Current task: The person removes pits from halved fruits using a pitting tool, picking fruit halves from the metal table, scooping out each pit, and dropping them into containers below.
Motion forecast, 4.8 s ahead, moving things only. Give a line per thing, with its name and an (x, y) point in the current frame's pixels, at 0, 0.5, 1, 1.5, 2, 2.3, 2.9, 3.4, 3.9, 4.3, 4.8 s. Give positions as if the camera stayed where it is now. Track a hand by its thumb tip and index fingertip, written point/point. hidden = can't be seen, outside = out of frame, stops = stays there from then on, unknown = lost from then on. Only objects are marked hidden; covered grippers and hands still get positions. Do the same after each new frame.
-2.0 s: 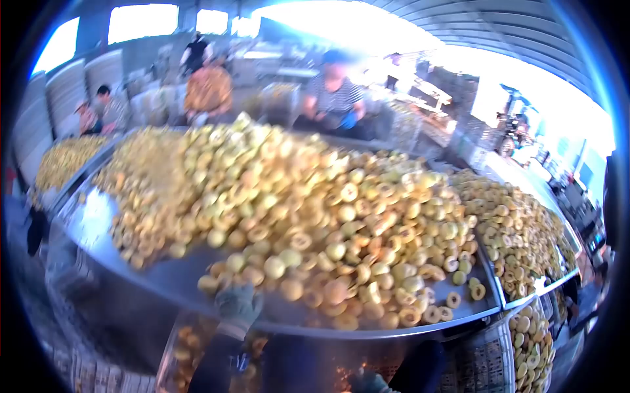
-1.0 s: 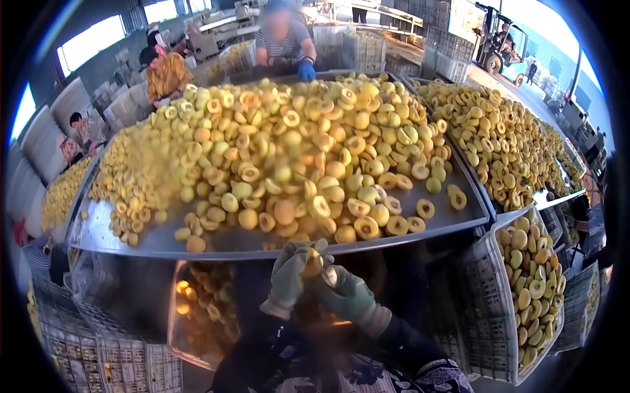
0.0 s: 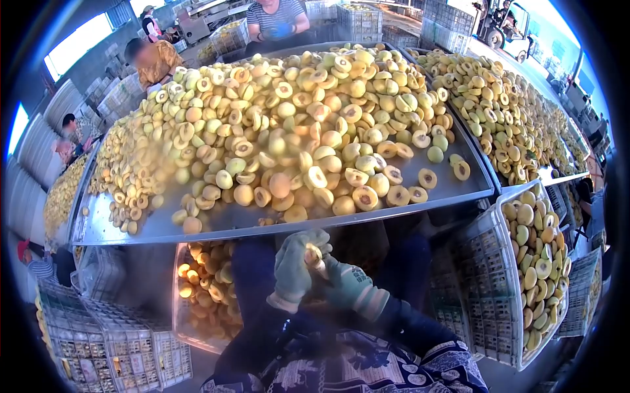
metal pitting tool: (320, 265) (320, 270) (324, 259) (345, 236) (329, 222) (340, 237) (332, 259) (337, 269) (337, 272) (327, 274) (311, 268)
yellow peach half: (312, 253) (313, 255) (244, 249) hidden hidden hidden hidden hidden hidden hidden hidden
yellow peach half: (262, 196) (262, 196) (262, 196) (264, 197) (303, 231) (319, 235) (321, 250) (324, 258) (325, 257) (322, 259) (265, 247)
left hand: (298, 236)/(315, 234) (298, 231)/(319, 237) (239, 233)/(245, 230) (264, 197)/(263, 180) (305, 220)/(305, 216) (309, 225)/(322, 215) (306, 231)/(325, 224) (325, 228)/(341, 237) (319, 234)/(333, 236) (317, 236)/(331, 240) (251, 231)/(260, 228)
right hand: (309, 282)/(310, 262) (311, 284)/(307, 288) (317, 276)/(316, 285) (326, 251)/(328, 254) (318, 224)/(313, 222) (330, 239)/(320, 239) (323, 273)/(323, 256) (331, 279)/(331, 275) (330, 289)/(325, 295) (325, 286)/(317, 299) (315, 282)/(306, 293)

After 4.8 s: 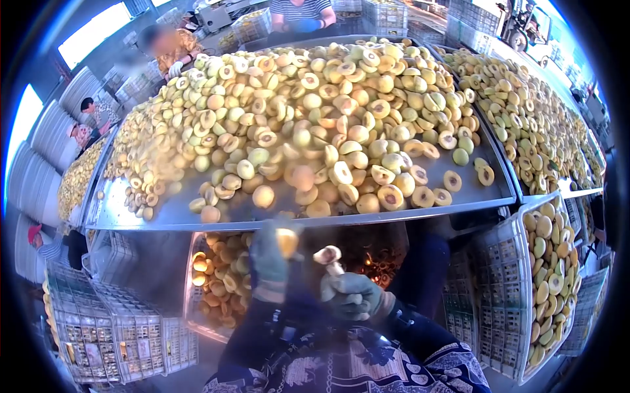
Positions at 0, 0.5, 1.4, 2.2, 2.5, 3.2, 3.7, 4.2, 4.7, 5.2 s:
metal pitting tool: (335, 268) (348, 239) (354, 253) (357, 274) (352, 276) (349, 284) (350, 285) (347, 288) (350, 271) (344, 246)
yellow peach half: (263, 196) (264, 191) (345, 239) (350, 261) (352, 258) (348, 265) (347, 267) (347, 268) (311, 247) hidden
left hand: (273, 226)/(283, 223) (271, 197)/(257, 185) (334, 232)/(343, 218) (344, 244)/(357, 243) (342, 246)/(352, 238) (338, 249)/(350, 243) (338, 252)/(349, 245) (335, 250)/(350, 244) (314, 239)/(305, 227) (285, 217)/(276, 214)
right hand: (337, 283)/(327, 294) (337, 246)/(335, 253) (342, 267)/(343, 259) (353, 272)/(348, 279) (344, 287)/(338, 287) (340, 303)/(338, 306) (349, 304)/(339, 309) (347, 298)/(337, 316) (353, 284)/(342, 294) (339, 248)/(334, 249)

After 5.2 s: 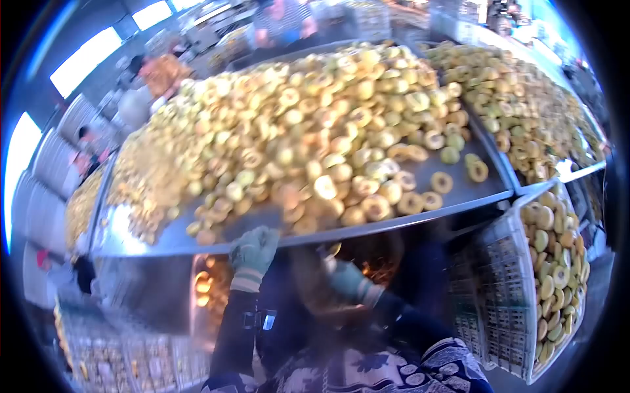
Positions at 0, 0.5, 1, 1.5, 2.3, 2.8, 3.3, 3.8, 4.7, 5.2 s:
metal pitting tool: (329, 261) (346, 266) (335, 271) (328, 283) (331, 284) (350, 252) (348, 245) (329, 262) (345, 289) (327, 300)
yellow peach half: (305, 226) (304, 220) (321, 263) (321, 271) (305, 267) hidden hidden hidden hidden hidden
orange-pink peach half: (287, 196) (287, 196) (287, 196) (287, 196) (287, 196) (287, 196) (285, 193) (316, 250) (337, 274) (324, 281)
left hand: (270, 237)/(262, 234) (310, 215)/(299, 213) (301, 243)/(323, 230) (304, 254)/(321, 246) (283, 249)/(300, 235) (237, 242)/(228, 236) (294, 197)/(279, 182) (302, 233)/(316, 222) (323, 265)/(337, 249) (309, 263)/(322, 254)
right hand: (324, 264)/(319, 265) (335, 276)/(334, 274) (331, 276)/(332, 265) (318, 298)/(318, 292) (322, 303)/(320, 303) (335, 263)/(336, 266) (337, 254)/(329, 260) (316, 273)/(316, 266) (332, 306)/(328, 305) (323, 314)/(316, 321)

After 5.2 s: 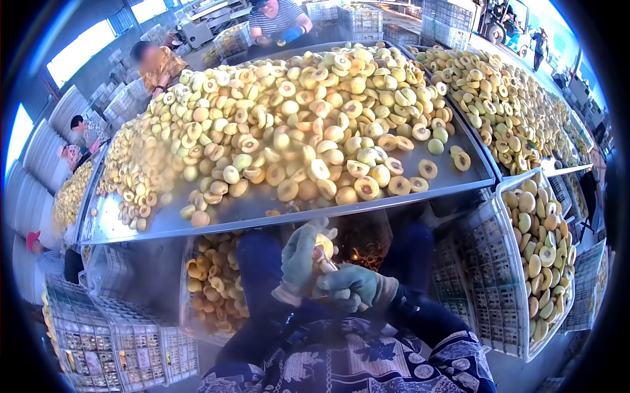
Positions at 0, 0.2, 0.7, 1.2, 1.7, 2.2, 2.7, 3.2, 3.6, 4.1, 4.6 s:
metal pitting tool: (327, 264) (322, 261) (324, 244) (334, 240) (323, 229) (325, 247) (327, 253) (329, 244) (334, 245) (329, 230) (334, 228)
orange-pink peach half: (323, 248) (319, 244) (240, 231) hidden hidden hidden hidden hidden hidden hidden hidden
yellow peach half: (287, 190) (287, 190) (287, 190) (291, 183) (312, 215) (318, 234) (321, 238) hidden hidden hidden hidden
orange-pink peach half: (308, 190) (308, 190) (308, 190) (308, 190) (308, 190) (308, 190) (308, 190) (308, 190) (309, 191) (311, 192) (322, 213)
left hand: (310, 228)/(321, 221) (309, 226)/(314, 218) (233, 222)/(228, 214) (297, 185)/(281, 181) (306, 202)/(310, 194) (304, 215)/(319, 211) (313, 222)/(319, 217) (244, 217)/(241, 216) (321, 194)/(309, 183) (322, 199)/(307, 189) (306, 198)/(322, 192)
right hand: (324, 278)/(316, 286) (326, 270)/(317, 284) (330, 258)/(327, 266) (323, 253)/(324, 252) (314, 237)/(311, 237) (315, 260)/(321, 245) (324, 268)/(319, 277) (324, 260)/(324, 268) (326, 251)/(325, 251) (321, 239)/(319, 237) (327, 240)/(324, 235)

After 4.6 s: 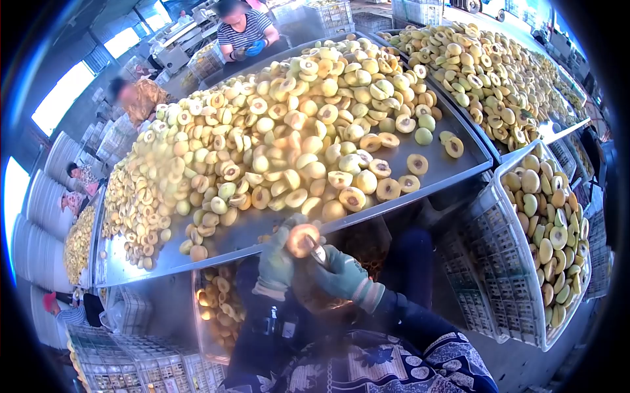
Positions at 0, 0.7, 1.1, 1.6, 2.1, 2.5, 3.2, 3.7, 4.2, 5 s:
metal pitting tool: (318, 253) (317, 273) (314, 277) (309, 280) (309, 277) (310, 280) (313, 272) (329, 262) (328, 274) (323, 284)
orange-pink peach half: (302, 241) (309, 259) (308, 264) (303, 267) (301, 267) (304, 268) (304, 267) (310, 272) (314, 265) (316, 272)
left hand: (281, 230)/(299, 219) (292, 250)/(299, 239) (295, 250)/(299, 245) (290, 252)/(294, 251) (287, 253)/(289, 252) (293, 257)/(292, 253) (291, 248)/(303, 245) (302, 256)/(318, 250) (299, 253)/(312, 240) (307, 254)/(315, 251)
right hand: (312, 267)/(309, 260) (309, 291)/(311, 273) (311, 291)/(314, 283) (309, 293)/(308, 290) (314, 290)/(313, 282) (307, 299)/(308, 288) (313, 282)/(312, 277) (324, 273)/(326, 264) (323, 288)/(328, 279) (326, 296)/(324, 293)

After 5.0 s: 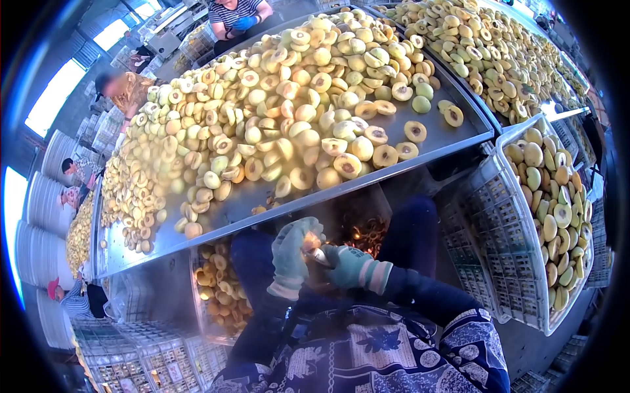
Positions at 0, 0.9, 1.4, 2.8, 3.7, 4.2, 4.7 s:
metal pitting tool: (318, 255) (302, 259) (322, 227) (308, 242) (308, 238) (328, 227) (314, 221)
orange-pink peach half: (310, 243) (297, 236) hidden hidden hidden hidden hidden
yellow peach half: (283, 187) (283, 187) (283, 187) (295, 231) (228, 246) hidden hidden
yellow peach half: (301, 178) (301, 178) (301, 178) (301, 178) (301, 178) (302, 172) (299, 214)
left hand: (300, 223)/(309, 220) (285, 226)/(279, 215) (198, 237)/(196, 233) (275, 215)/(295, 206) (214, 227)/(222, 221) (311, 174)/(297, 167) (280, 197)/(298, 190)
right hand: (322, 268)/(320, 265) (306, 267)/(320, 279) (313, 235)/(312, 242) (302, 258)/(306, 243) (308, 255)/(306, 265) (321, 241)/(322, 241) (309, 235)/(309, 222)

